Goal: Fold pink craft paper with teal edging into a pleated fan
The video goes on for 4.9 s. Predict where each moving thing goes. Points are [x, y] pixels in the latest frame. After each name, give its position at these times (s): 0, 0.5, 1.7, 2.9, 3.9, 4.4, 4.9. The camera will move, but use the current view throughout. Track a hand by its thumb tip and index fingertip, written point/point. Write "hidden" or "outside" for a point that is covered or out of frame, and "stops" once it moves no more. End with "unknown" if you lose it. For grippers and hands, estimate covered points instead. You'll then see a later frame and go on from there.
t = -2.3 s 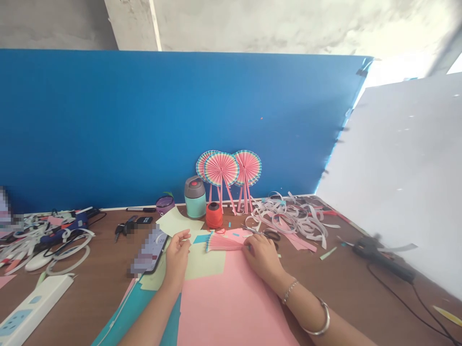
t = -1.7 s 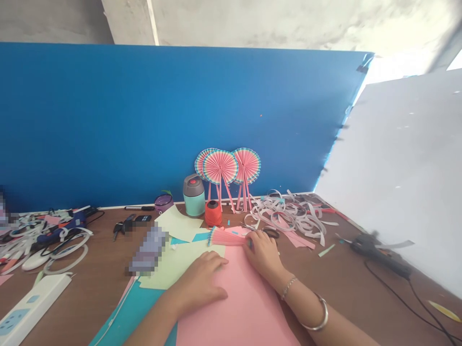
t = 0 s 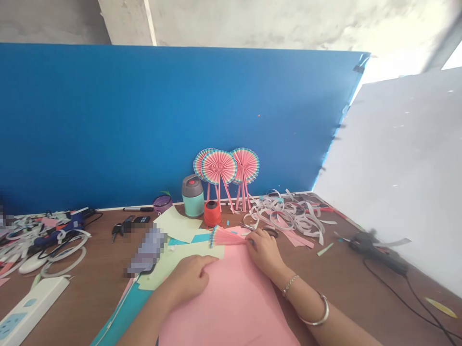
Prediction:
pink paper sheet: [215, 303] [220, 303] [228, 305] [218, 303] stops
black-handled scissors: [269, 232] [269, 232] [269, 232] [256, 231] [260, 232] [258, 228] [256, 226]
left hand: [201, 275]/[219, 259] [210, 271]/[228, 259] [232, 299]/[237, 266] [193, 250]/[199, 243] [181, 247]/[188, 243] [200, 255]/[205, 247] [198, 254]/[206, 246]
right hand: [251, 242]/[247, 243] [251, 240]/[247, 242] [249, 241]/[242, 237] [259, 234]/[252, 229] [269, 239]/[264, 234] [262, 235]/[258, 225] [258, 232]/[255, 225]

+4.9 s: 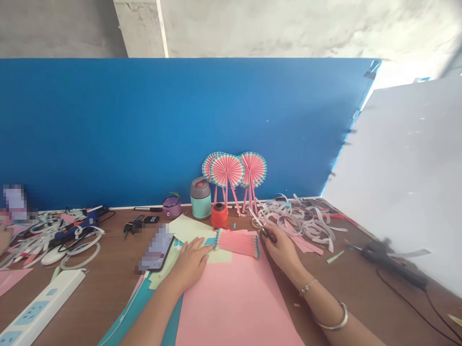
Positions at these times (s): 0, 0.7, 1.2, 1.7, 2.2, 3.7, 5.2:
black-handled scissors: [263, 230] [263, 231] [261, 228] [260, 242] [254, 244] [243, 263] [252, 248]
teal paper strip: [209, 242] [212, 240] [215, 238] [228, 257] [234, 253] [220, 248] [222, 242]
left hand: [205, 255]/[214, 247] [204, 254]/[209, 244] [208, 246]/[212, 237] [212, 251]/[224, 251] [207, 248]/[220, 245] [219, 244]/[218, 243] [218, 242]/[213, 248]
right hand: [266, 236]/[262, 229] [266, 238]/[262, 230] [264, 238]/[262, 227] [255, 240]/[256, 236] [250, 256]/[251, 248] [235, 276]/[239, 267] [242, 257]/[245, 246]

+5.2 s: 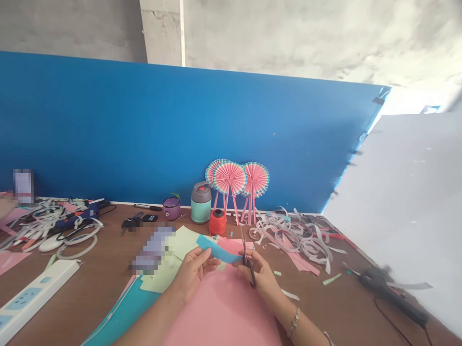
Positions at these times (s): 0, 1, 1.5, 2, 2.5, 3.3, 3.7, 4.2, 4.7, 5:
black-handled scissors: [247, 259] [251, 266] [245, 261] [220, 268] [221, 276] stops
teal paper strip: [219, 251] [225, 263] [214, 245] [200, 236] [204, 239] stops
left hand: [214, 249]/[208, 254] [216, 263]/[220, 259] [214, 251]/[213, 253] [203, 241]/[198, 229] [207, 244]/[200, 229] stops
right hand: [237, 267]/[240, 256] [244, 264]/[243, 254] [239, 265]/[235, 260] [213, 277]/[213, 276] [211, 286]/[215, 281] stops

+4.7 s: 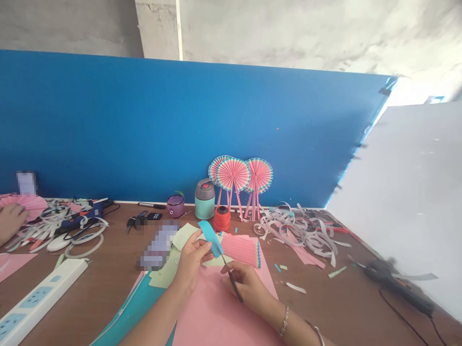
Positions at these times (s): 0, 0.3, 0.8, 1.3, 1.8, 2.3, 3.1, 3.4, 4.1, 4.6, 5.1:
left hand: [213, 240]/[205, 228] [214, 240]/[205, 228] [213, 241]/[206, 228] [210, 239]/[206, 229] [212, 241]/[207, 227] [215, 243]/[210, 228] [217, 246]/[213, 232] stops

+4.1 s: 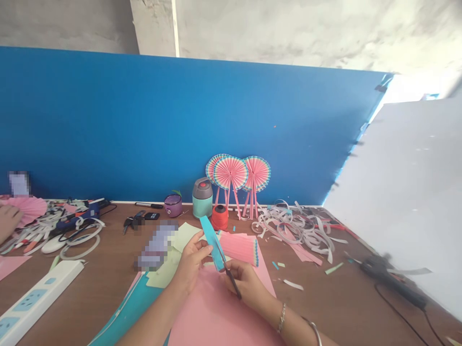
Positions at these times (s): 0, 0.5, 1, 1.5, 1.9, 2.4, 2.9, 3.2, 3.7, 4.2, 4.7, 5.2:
teal paper strip: [213, 242] [212, 242] [212, 244] [211, 245] [213, 249] [214, 250] stops
left hand: [215, 245]/[212, 231] [215, 245]/[213, 231] [209, 237]/[210, 232] [211, 241]/[211, 231] [214, 243]/[213, 231] [215, 244]/[214, 232] [213, 239]/[214, 233] [211, 240]/[211, 233] [213, 242]/[212, 233] stops
right hand: [219, 279]/[220, 277] [218, 278]/[220, 276] [217, 280]/[220, 278] [218, 282]/[219, 281] [220, 283]/[218, 279] [224, 285]/[220, 279] stops

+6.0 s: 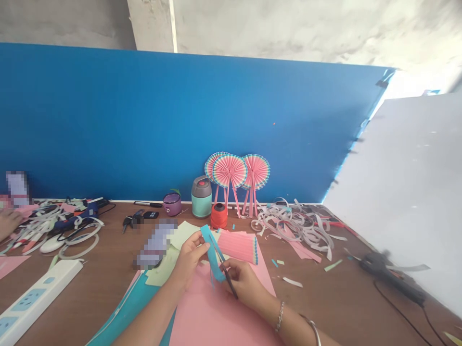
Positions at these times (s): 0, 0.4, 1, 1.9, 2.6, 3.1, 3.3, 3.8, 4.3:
left hand: [214, 242]/[214, 232] [214, 243]/[215, 233] [213, 240]/[214, 234] [210, 238]/[207, 246] [212, 238]/[208, 248] [213, 239]/[208, 248] [214, 240]/[208, 249] [216, 241]/[209, 250] [218, 242]/[213, 253]
right hand: [225, 285]/[218, 276] [225, 285]/[218, 275] [227, 286]/[219, 278] [227, 286]/[218, 277] [228, 286]/[218, 276] [229, 286]/[218, 278] [227, 286]/[218, 277] [226, 285]/[219, 276] [218, 277]/[219, 273]

